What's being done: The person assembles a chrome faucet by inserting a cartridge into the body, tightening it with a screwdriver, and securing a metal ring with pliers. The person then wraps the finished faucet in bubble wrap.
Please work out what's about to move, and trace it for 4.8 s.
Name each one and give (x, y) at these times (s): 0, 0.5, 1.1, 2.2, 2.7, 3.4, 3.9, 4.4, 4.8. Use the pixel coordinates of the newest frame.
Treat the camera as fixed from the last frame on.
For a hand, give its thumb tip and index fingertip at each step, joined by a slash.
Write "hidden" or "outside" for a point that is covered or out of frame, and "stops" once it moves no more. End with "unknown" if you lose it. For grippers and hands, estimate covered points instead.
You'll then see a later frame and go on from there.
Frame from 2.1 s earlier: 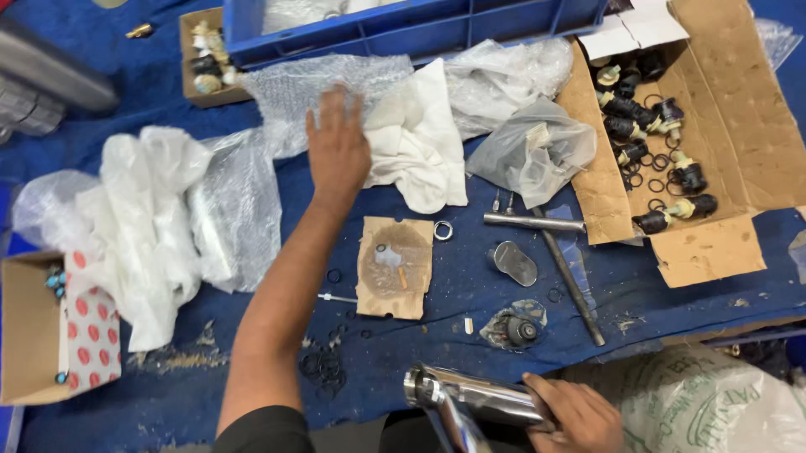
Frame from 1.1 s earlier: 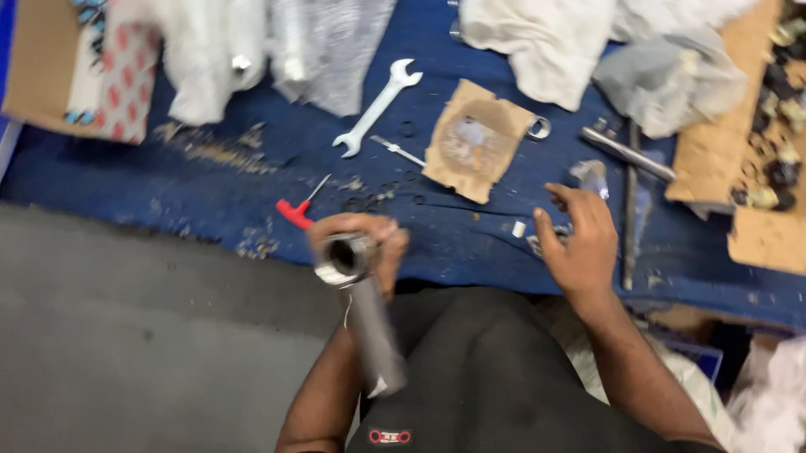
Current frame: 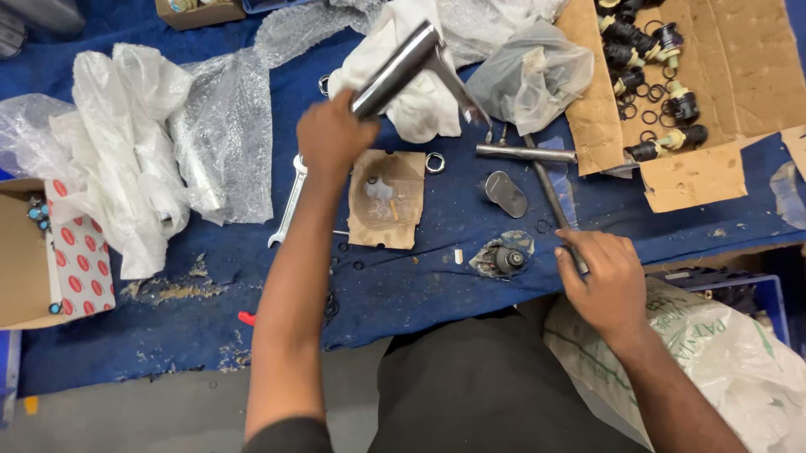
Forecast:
chrome faucet body: (395, 72) (392, 74) (349, 87) hidden hidden hidden hidden hidden hidden
black faucet cartridge with cream collar: (667, 44) (667, 44) (678, 9) (450, 323) (431, 341) (432, 340) (435, 333) (437, 349) (440, 347)
left hand: (370, 120)/(357, 99) (374, 109)/(359, 82) (375, 269)/(353, 249) (424, 340)/(406, 309) (414, 365)/(394, 324) (423, 363)/(408, 320) (423, 358)/(402, 314) (414, 364)/(395, 333) (420, 361)/(400, 335)
right hand: (561, 252)/(563, 236) (617, 242)/(619, 230) (670, 37)/(679, 25) (485, 323)/(489, 305) (456, 356)/(460, 306) (434, 357)/(439, 320) (445, 352)/(447, 305) (450, 363)/(447, 318) (451, 363)/(448, 318)

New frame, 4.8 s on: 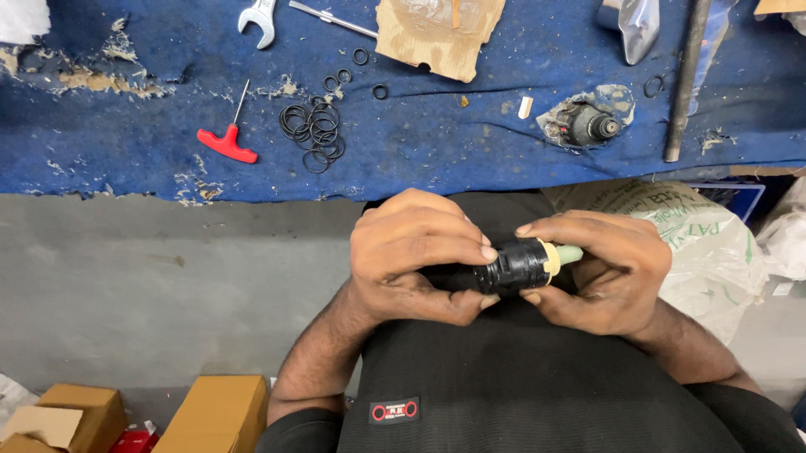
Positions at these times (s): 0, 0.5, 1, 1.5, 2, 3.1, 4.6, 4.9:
black faucet cartridge with cream collar: (519, 266) (518, 260) (517, 252) (405, 187) (287, 238) (374, 168) (379, 158) (380, 159)
red T-handle hex key: (228, 143) (228, 143) (228, 143) (228, 143) (216, 172) (466, 183) (489, 140) (506, 129)
left hand: (492, 282)/(483, 251) (494, 284)/(484, 255) (493, 274)/(483, 250) (436, 204)/(424, 158) (291, 262)/(268, 237) (380, 189)/(359, 162) (380, 183)/(368, 158) (379, 182)/(370, 159)
right hand: (523, 284)/(531, 225) (523, 279)/(533, 222) (522, 271)/(528, 215) (438, 216)/(421, 171) (216, 200)/(203, 165) (443, 177)/(442, 166) (460, 153)/(459, 149) (473, 145)/(469, 148)

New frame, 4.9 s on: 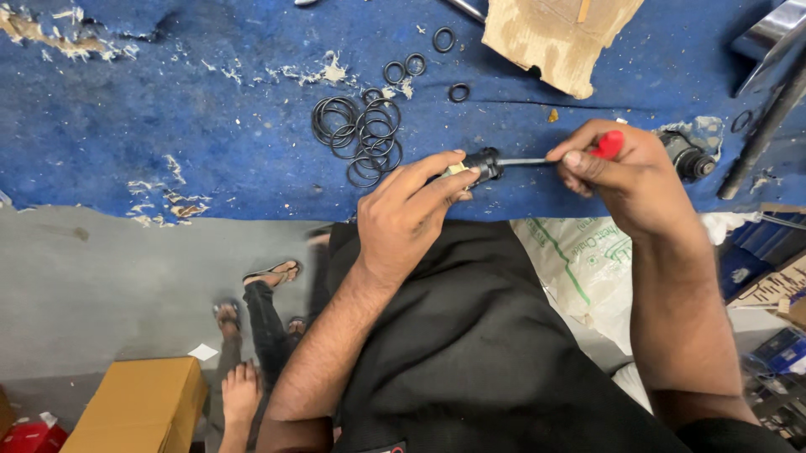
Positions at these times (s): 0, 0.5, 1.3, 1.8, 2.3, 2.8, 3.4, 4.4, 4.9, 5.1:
black faucet cartridge with cream collar: (476, 169) (476, 167) (476, 181) (357, 235) (340, 227) (377, 259) (476, 272) (548, 328) (537, 334) (543, 327)
red T-handle hex key: (602, 150) (560, 205) (534, 173) (448, 161) (468, 175) outside (630, 199) (614, 361) (595, 342) (611, 367)
black rubber O-ring: outside outside outside outside outside (470, 22) (508, 177) (509, 232) (506, 251) (514, 260)
left hand: (462, 193)/(472, 170) (472, 194)/(466, 167) (473, 199)/(463, 173) (348, 259)/(335, 212) (332, 255)/(326, 198) (399, 298)/(374, 203) (548, 314)/(466, 210) (612, 342)/(548, 287) (590, 372)/(531, 285) (585, 376)/(533, 276)
right hand: (564, 161)/(553, 161) (540, 188)/(545, 174) (519, 184)/(531, 166) (433, 175)/(429, 160) (467, 176)/(448, 145) outside (574, 226)/(574, 220) (583, 334)/(582, 336) (563, 316)/(571, 323) (582, 334)/(600, 342)

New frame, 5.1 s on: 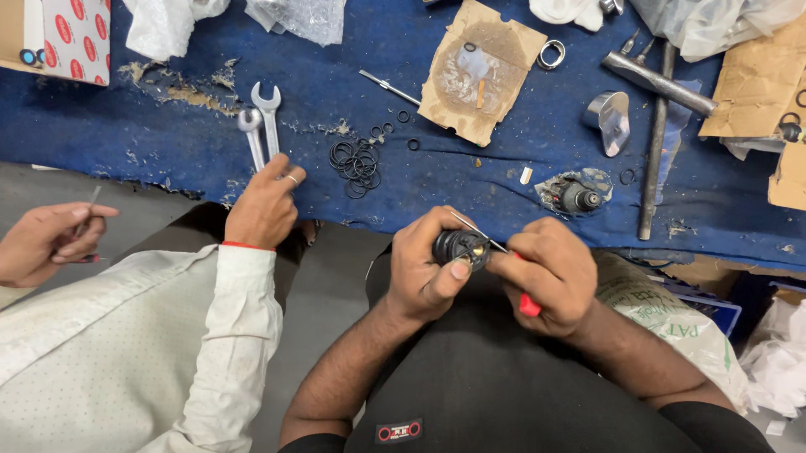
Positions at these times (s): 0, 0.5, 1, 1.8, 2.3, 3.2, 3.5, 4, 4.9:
black faucet cartridge with cream collar: (460, 249) (469, 269) (468, 295) (427, 250) (482, 255) (444, 208) (417, 177) (424, 180) (425, 181)
red T-handle hex key: (528, 302) (537, 314) (560, 311) (746, 269) (549, 256) (514, 211) (499, 200) (495, 196) (486, 198)
black rubber O-ring: (479, 252) (485, 266) (480, 289) hidden hidden hidden hidden hidden hidden
left hand: (471, 261)/(465, 232) (469, 279)/(485, 265) (467, 305)/(485, 286) (450, 268)/(430, 239) (491, 279)/(480, 216) (453, 229)/(428, 196) (428, 189)/(407, 172) (431, 191)/(410, 172) (434, 193)/(412, 172)
right hand: (495, 266)/(494, 256) (507, 293)/(502, 275) (500, 289)/(518, 281) (653, 234)/(662, 223) (508, 275)/(512, 218) (487, 221)/(484, 184) (480, 197)/(474, 176) (475, 187)/(466, 176) (470, 186)/(461, 180)

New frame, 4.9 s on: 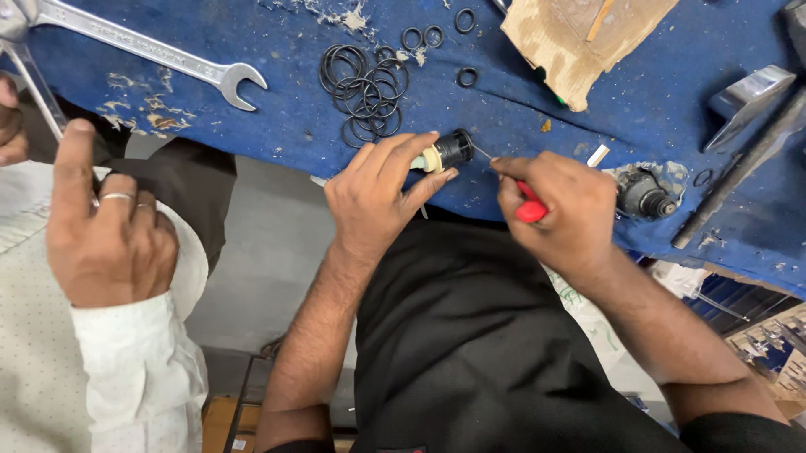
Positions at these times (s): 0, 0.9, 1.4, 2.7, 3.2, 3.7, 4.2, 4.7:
black faucet cartridge with cream collar: (446, 152) (452, 155) (438, 157) (355, 198) (455, 192) (498, 192) (514, 207) (425, 203)
red T-handle hex key: (529, 205) (564, 129) (512, 168) (499, 186) outside outside outside outside
left hand: (453, 172)/(430, 134) (455, 177)/(436, 136) (451, 170)/(421, 147) (371, 206)/(342, 179) (457, 202)/(448, 175) (504, 201)/(497, 174) (517, 217)/(514, 189) (434, 221)/(417, 182)
right hand: (507, 177)/(499, 167) (510, 139)/(501, 131) (492, 138)/(490, 119) (485, 186)/(489, 166) outside outside outside outside

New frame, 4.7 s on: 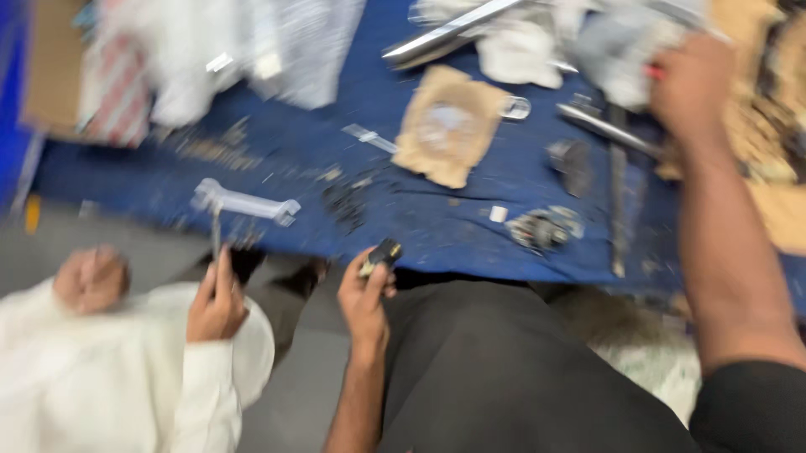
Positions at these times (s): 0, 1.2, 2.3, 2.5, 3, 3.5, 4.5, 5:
black faucet cartridge with cream collar: (380, 258) (368, 258) (396, 254) (390, 254) (381, 265) (389, 277) (394, 259) (347, 262)
red T-handle hex key: (654, 70) hidden (444, 260) (442, 261) (421, 310) (436, 301) (449, 278) (451, 232)
black rubber O-ring: hidden hidden (410, 251) (405, 255) (395, 265) (406, 277) hidden hidden
left hand: (383, 266)/(377, 248) (382, 274)/(356, 256) (404, 264)/(398, 235) (397, 262)/(388, 236) (400, 274)/(370, 249) (406, 287)/(371, 266) (378, 249)/(388, 249) (357, 259)/(347, 255)
right hand: (664, 82)/(658, 75) (646, 116)/(643, 111) (423, 250)/(423, 246) (431, 251)/(424, 235) (422, 288)/(417, 279) (424, 286)/(432, 274) (453, 265)/(424, 248) (438, 224)/(441, 205)

